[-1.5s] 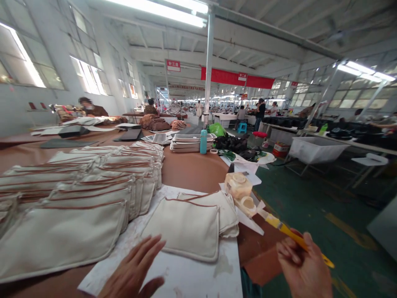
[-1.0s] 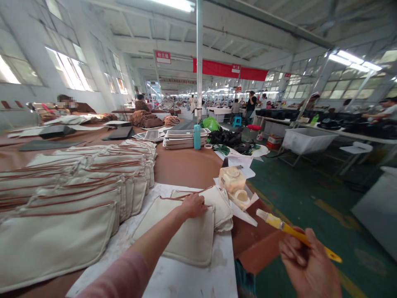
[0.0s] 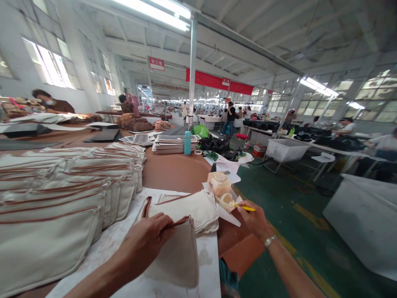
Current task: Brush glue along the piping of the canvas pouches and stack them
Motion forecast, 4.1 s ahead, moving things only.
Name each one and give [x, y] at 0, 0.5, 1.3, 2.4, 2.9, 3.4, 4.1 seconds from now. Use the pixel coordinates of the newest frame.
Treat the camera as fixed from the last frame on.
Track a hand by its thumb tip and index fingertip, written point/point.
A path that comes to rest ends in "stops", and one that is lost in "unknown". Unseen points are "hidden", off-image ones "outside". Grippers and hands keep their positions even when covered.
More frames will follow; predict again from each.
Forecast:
yellow glue brush: [244, 207] [255, 206] [229, 255] outside [304, 294] [330, 263] [241, 239]
cream canvas pouch with brown piping: [171, 247] [166, 271] outside outside outside [136, 297] [141, 297]
left hand: [172, 228]/[171, 235] [179, 235]/[180, 239] [172, 264]/[181, 259] outside outside [112, 194]/[127, 213] [176, 235]/[175, 236]
right hand: [238, 204]/[239, 205] [256, 199]/[254, 205] [231, 241]/[227, 246] outside unknown

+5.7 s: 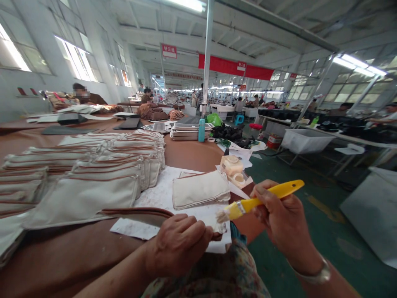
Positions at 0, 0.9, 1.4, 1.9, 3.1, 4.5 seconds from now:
yellow glue brush: [259, 201] hidden hidden [263, 177] [256, 179] [276, 187]
cream canvas pouch with brown piping: [155, 225] [125, 252] [78, 215] [92, 209] stops
cream canvas pouch with brown piping: [200, 189] [200, 189] [200, 189] [203, 187] [199, 196] [202, 211]
left hand: [209, 237]/[208, 238] [182, 249]/[179, 250] [131, 184]/[129, 179] [206, 174]/[203, 173] [211, 175]/[208, 176] [216, 202]/[217, 204]

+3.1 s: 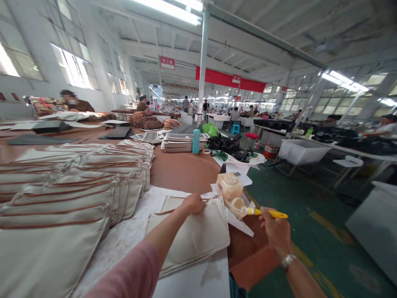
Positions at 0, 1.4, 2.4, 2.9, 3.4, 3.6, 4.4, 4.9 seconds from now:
yellow glue brush: [264, 213] [324, 281] hidden hidden outside [292, 221] [256, 210] [276, 227]
cream canvas pouch with brown piping: [189, 233] [187, 290] outside [171, 273] [179, 277] [158, 280] [171, 270] outside
left hand: [206, 201]/[202, 202] [209, 286]/[211, 287] outside [193, 246]/[191, 245] [144, 236]/[155, 229] unknown
right hand: [261, 207]/[262, 214] [308, 263]/[295, 259] unknown

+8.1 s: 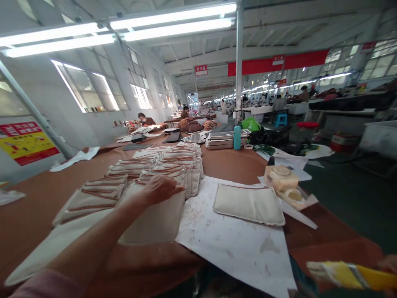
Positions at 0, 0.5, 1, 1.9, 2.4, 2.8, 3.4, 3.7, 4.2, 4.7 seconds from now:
yellow glue brush: hidden hidden hidden [305, 190] [332, 198] [389, 241] outside outside outside outside
cream canvas pouch with brown piping: [248, 204] [250, 200] [248, 200] [250, 200] [249, 227] [248, 228] [247, 228] [246, 229] [256, 250] [261, 277]
left hand: [184, 188]/[174, 191] [255, 189]/[252, 185] [261, 185]/[256, 185] [257, 194]/[255, 196] [249, 207]/[251, 206] unknown

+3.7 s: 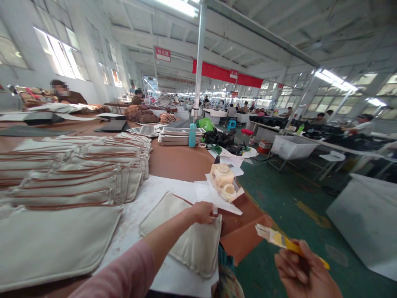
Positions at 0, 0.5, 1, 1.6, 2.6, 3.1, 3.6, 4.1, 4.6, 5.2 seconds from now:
yellow glue brush: [292, 246] [294, 266] outside outside hidden hidden [287, 255] [254, 236] [228, 229] [245, 246]
cream canvas pouch with brown piping: [185, 234] [178, 283] outside outside outside hidden [148, 269] [152, 251] [153, 289] outside
left hand: [215, 221]/[211, 217] [207, 239]/[209, 240] [201, 267]/[205, 270] outside outside/[192, 294] [177, 143]/[196, 190] unknown
right hand: [299, 241]/[297, 250] [292, 258]/[284, 255] outside/[267, 292] [308, 287]/[294, 279] unknown

